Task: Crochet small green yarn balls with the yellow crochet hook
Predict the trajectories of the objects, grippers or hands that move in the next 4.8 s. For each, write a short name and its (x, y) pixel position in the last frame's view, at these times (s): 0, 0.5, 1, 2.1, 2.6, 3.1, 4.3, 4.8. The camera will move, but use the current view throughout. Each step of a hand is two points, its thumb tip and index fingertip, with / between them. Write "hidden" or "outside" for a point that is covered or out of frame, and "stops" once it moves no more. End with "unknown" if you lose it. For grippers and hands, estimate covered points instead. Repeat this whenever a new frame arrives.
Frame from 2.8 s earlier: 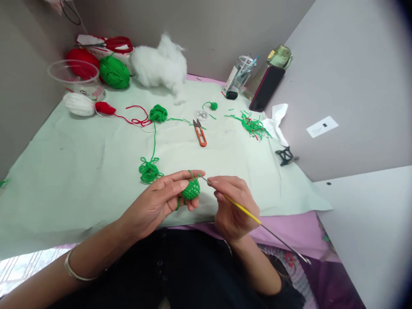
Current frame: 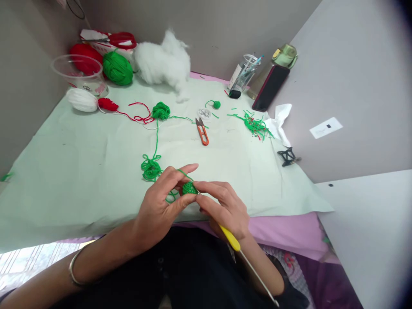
yellow crochet hook: (232, 239) (225, 246) (250, 217) (238, 198) (235, 185) (236, 180) (231, 228) (214, 237)
left hand: (200, 189)/(200, 178) (199, 191)/(196, 164) (200, 191)/(201, 161) (203, 199)/(203, 160) (205, 201)/(198, 154) (202, 196)/(197, 155) (196, 189)/(197, 165) (199, 195)/(193, 174)
right hand: (202, 202)/(188, 201) (199, 206)/(191, 210) (209, 196)/(196, 193) (211, 190)/(203, 187) (214, 185)/(208, 182) (220, 180)/(211, 180) (202, 201)/(191, 197) (195, 199)/(188, 196)

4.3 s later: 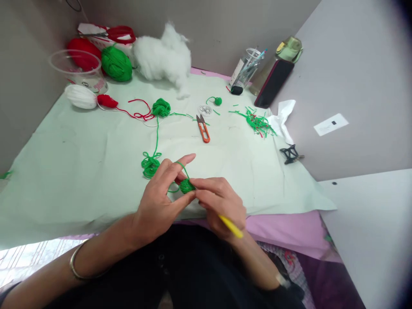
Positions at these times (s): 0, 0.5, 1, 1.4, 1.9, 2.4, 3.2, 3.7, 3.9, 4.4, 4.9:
yellow crochet hook: (232, 227) (215, 235) (233, 212) (249, 191) (244, 178) (238, 191) (238, 193) (239, 189) (243, 190) (245, 212) (230, 222)
small green crocheted ball: (187, 186) (191, 186) (192, 191) (189, 189) (193, 189) (193, 185) (195, 188) (189, 183) (188, 182) (187, 183) (192, 187)
left hand: (196, 187)/(197, 163) (199, 193)/(193, 171) (204, 199)/(196, 155) (200, 195)/(198, 158) (194, 183)/(205, 170) (200, 191)/(200, 159) (204, 195)/(198, 154) (200, 189)/(193, 151) (199, 187)/(194, 156) (198, 188)/(188, 179) (201, 188)/(201, 175)

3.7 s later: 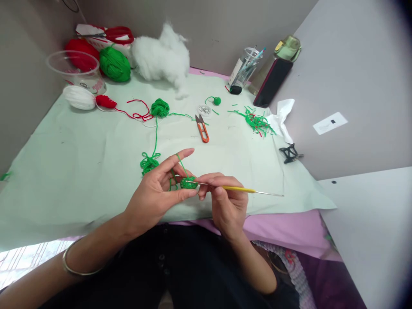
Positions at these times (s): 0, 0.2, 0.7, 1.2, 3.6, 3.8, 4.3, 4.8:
yellow crochet hook: (238, 189) (242, 190) (244, 212) (229, 222) (246, 227) (252, 220) (244, 182) (234, 178)
small green crocheted ball: (189, 184) (187, 182) (186, 183) (192, 187) (191, 192) (189, 191) (187, 190) (196, 192)
left hand: (200, 189)/(192, 151) (198, 187)/(193, 156) (197, 188)/(187, 179) (201, 188)/(200, 175) (200, 192)/(198, 161) (198, 198)/(193, 156) (189, 178)/(198, 167) (201, 195)/(203, 165)
right hand: (215, 186)/(210, 184) (219, 187)/(212, 186) (210, 196)/(200, 194) (202, 194)/(195, 189) (210, 203)/(204, 198) (221, 205)/(214, 201) (228, 181)/(222, 180) (218, 176)/(211, 177)

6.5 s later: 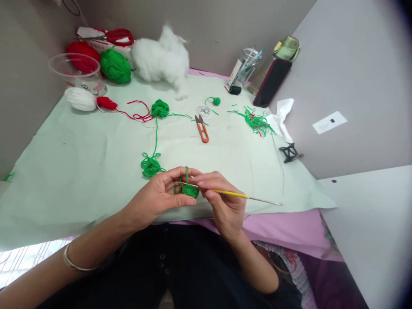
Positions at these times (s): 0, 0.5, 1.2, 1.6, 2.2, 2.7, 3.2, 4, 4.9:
yellow crochet hook: (229, 193) (230, 183) (221, 181) (242, 151) (246, 152) (231, 200) (256, 168) (249, 175) (250, 170)
small green crocheted ball: (190, 191) (190, 189) (190, 188) (191, 158) (195, 157) (196, 168) (201, 169) (197, 176) (196, 180)
left hand: (199, 201)/(201, 178) (193, 188)/(208, 172) (195, 184)/(203, 164) (197, 160)/(212, 139) (200, 151)/(199, 124) (199, 155)/(199, 134) (202, 161)/(204, 134) (205, 165)/(204, 141) (204, 163)/(199, 137)
right hand: (205, 191)/(200, 187) (211, 181)/(202, 179) (201, 180)/(193, 179) (213, 148)/(204, 147) (218, 144)/(207, 142) (206, 165)/(198, 156) (223, 159)/(216, 154) (212, 165)/(204, 159) (223, 162)/(213, 160)

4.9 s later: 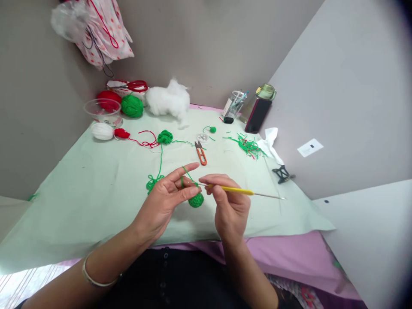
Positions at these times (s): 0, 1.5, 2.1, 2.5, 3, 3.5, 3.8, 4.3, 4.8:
yellow crochet hook: (237, 191) (243, 219) (244, 214) (238, 220) (230, 234) (248, 217) (242, 219) (242, 217) (245, 215)
left hand: (202, 185)/(198, 163) (199, 181)/(198, 170) (198, 182)/(198, 172) (197, 182)/(197, 172) (200, 186)/(200, 177) (197, 183)/(198, 175) (197, 182)/(197, 169) (199, 184)/(192, 163) (200, 187)/(197, 170)
right hand: (217, 184)/(208, 182) (214, 199)/(209, 192) (215, 199)/(208, 192) (213, 199)/(206, 193) (207, 204)/(202, 198) (222, 199)/(215, 193) (215, 203)/(208, 197) (215, 201)/(208, 195) (216, 200)/(211, 194)

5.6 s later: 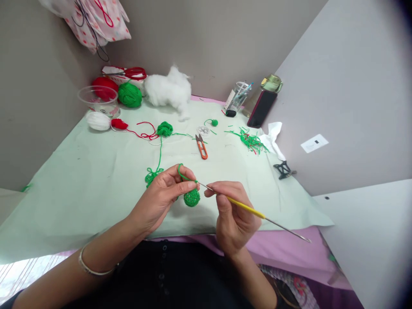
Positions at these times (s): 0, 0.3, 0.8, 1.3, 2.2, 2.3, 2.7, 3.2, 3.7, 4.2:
yellow crochet hook: (247, 209) (246, 206) (250, 203) (271, 206) (243, 210) (243, 207) (245, 199) (238, 188) (209, 221) (243, 197)
left hand: (200, 179)/(194, 181) (199, 180)/(196, 175) (199, 179)/(196, 177) (199, 179)/(198, 178) (202, 183)/(199, 160) (203, 187)/(197, 156) (200, 181)/(201, 167) (206, 186)/(194, 156) (204, 183)/(193, 158) (206, 183)/(204, 167)
right hand: (218, 194)/(211, 189) (221, 189)/(215, 185) (225, 187)/(220, 183) (241, 191)/(234, 187) (215, 193)/(210, 187) (213, 194)/(207, 189) (219, 189)/(211, 183) (217, 183)/(210, 181) (202, 194)/(194, 187) (219, 187)/(213, 181)

